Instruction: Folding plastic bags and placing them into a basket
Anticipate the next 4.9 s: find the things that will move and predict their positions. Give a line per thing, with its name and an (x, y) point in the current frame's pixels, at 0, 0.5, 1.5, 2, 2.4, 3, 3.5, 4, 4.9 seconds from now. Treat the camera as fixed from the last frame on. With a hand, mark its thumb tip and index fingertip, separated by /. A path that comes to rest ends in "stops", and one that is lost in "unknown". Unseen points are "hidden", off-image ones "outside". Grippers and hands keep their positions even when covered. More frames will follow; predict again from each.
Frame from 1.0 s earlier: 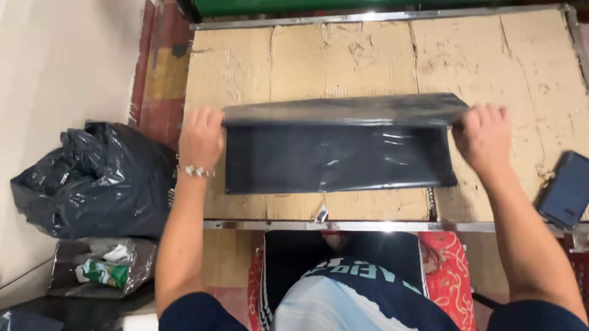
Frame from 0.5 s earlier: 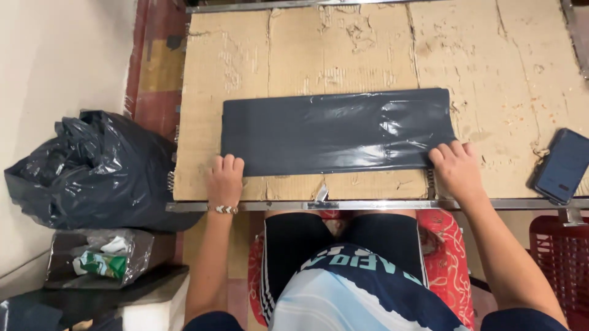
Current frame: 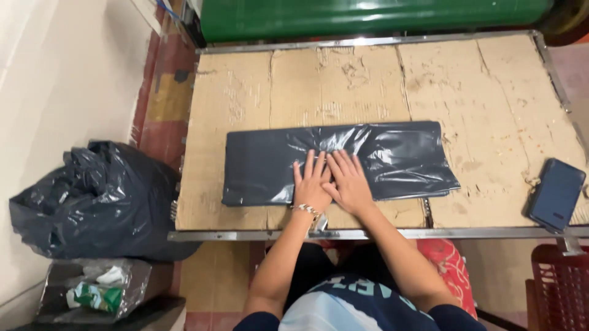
black plastic bag: (337, 163) (336, 164) (334, 160) (351, 203) (376, 173) (375, 173) (443, 200) outside outside
left hand: (335, 184)/(328, 162) (325, 155)/(312, 134) (274, 202)/(271, 203) (323, 160)/(326, 182) (324, 167)/(317, 171) (325, 160)/(319, 156) (423, 176)/(424, 170) outside outside
right hand: (321, 187)/(330, 158) (343, 151)/(354, 130) (313, 208)/(316, 180) (361, 223)/(349, 216) (373, 219)/(373, 213) (386, 230)/(391, 225) (442, 237)/(460, 221) outside outside

